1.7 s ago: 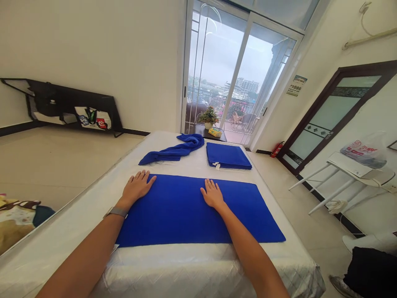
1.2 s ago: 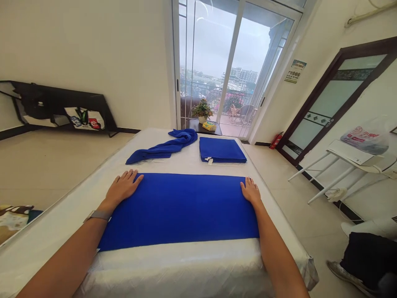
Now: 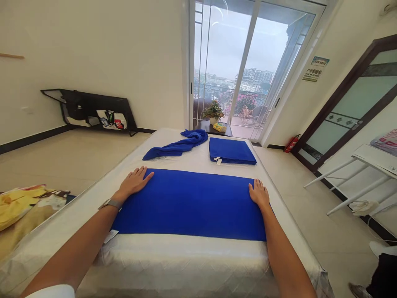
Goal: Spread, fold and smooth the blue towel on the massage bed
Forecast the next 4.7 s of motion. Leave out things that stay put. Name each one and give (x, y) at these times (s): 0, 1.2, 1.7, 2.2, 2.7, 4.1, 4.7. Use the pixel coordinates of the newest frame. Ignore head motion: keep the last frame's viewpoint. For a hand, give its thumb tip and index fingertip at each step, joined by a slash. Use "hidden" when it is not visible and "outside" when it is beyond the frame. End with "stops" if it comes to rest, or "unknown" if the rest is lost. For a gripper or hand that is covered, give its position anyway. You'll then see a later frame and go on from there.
left hand: (154, 175)/(147, 167) (150, 174)/(145, 166) (206, 203)/(205, 188) (140, 202)/(138, 189) unknown
right hand: (250, 184)/(256, 180) (252, 192)/(258, 186) (252, 192)/(257, 186) (252, 192)/(258, 186) (243, 192)/(247, 183) (259, 216)/(267, 207) (259, 217)/(268, 207)

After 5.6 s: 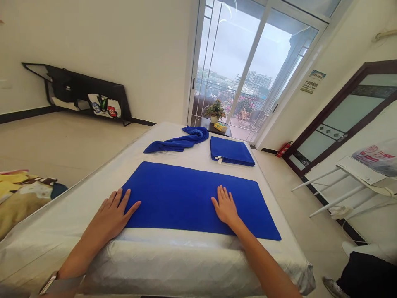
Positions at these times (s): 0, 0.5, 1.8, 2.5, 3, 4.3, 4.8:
right hand: (214, 197)/(219, 188) (254, 201)/(260, 195) (248, 195)/(252, 190) (202, 178)/(207, 172) (248, 185)/(253, 181) (249, 185)/(253, 181) (209, 180)/(212, 173)

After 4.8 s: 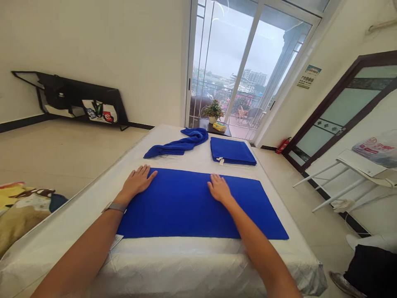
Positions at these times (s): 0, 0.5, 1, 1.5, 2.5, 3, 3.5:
left hand: (156, 174)/(149, 166) (153, 174)/(151, 168) (151, 176)/(151, 169) (207, 183)/(205, 174) (154, 177)/(149, 169) (152, 178)/(149, 170) (159, 173)/(153, 165)
right hand: (212, 182)/(214, 175) (242, 184)/(246, 178) (251, 184)/(255, 179) (252, 184)/(255, 179) (222, 180)/(223, 173) (236, 183)/(240, 178) (254, 185)/(260, 181)

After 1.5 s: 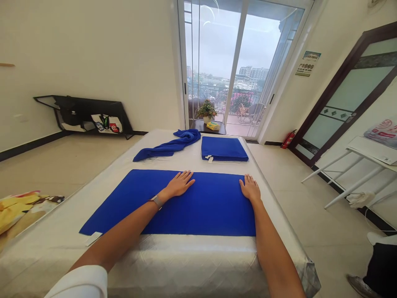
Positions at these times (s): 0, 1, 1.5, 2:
left hand: (192, 181)/(192, 173) (140, 179)/(137, 171) (139, 179)/(138, 172) (145, 174)/(141, 168)
right hand: (241, 180)/(246, 175) (206, 177)/(210, 171) (223, 180)/(229, 174) (243, 181)/(251, 177)

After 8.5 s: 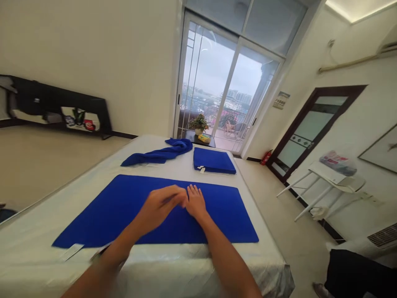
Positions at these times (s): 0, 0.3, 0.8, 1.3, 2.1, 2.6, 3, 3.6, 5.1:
left hand: (184, 194)/(186, 197) (184, 202)/(184, 193) (116, 213)/(114, 199) (121, 212)/(119, 197) (93, 228)/(104, 213) (89, 231)/(105, 215) (87, 235)/(105, 216) (128, 208)/(126, 196) (136, 180)/(133, 173)
right hand: (185, 194)/(187, 187) (185, 198)/(188, 189) (185, 197)/(189, 188) (178, 221)/(184, 206) (237, 225)/(244, 215) (211, 214)/(216, 204) (185, 203)/(192, 193) (230, 200)/(236, 195) (183, 189)/(188, 182)

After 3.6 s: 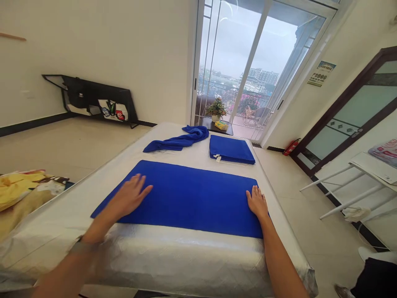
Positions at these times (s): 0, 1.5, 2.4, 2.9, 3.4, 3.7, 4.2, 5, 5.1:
left hand: (150, 191)/(149, 179) (157, 166)/(155, 159) (156, 166)/(155, 159) (157, 166)/(155, 159) (157, 166)/(157, 159) (196, 174)/(196, 169) (175, 171)/(174, 163) (159, 168)/(158, 160) (159, 169)/(158, 160)
right hand: (247, 191)/(254, 187) (199, 177)/(204, 170) (233, 167)/(229, 179) (215, 178)/(219, 172) unknown

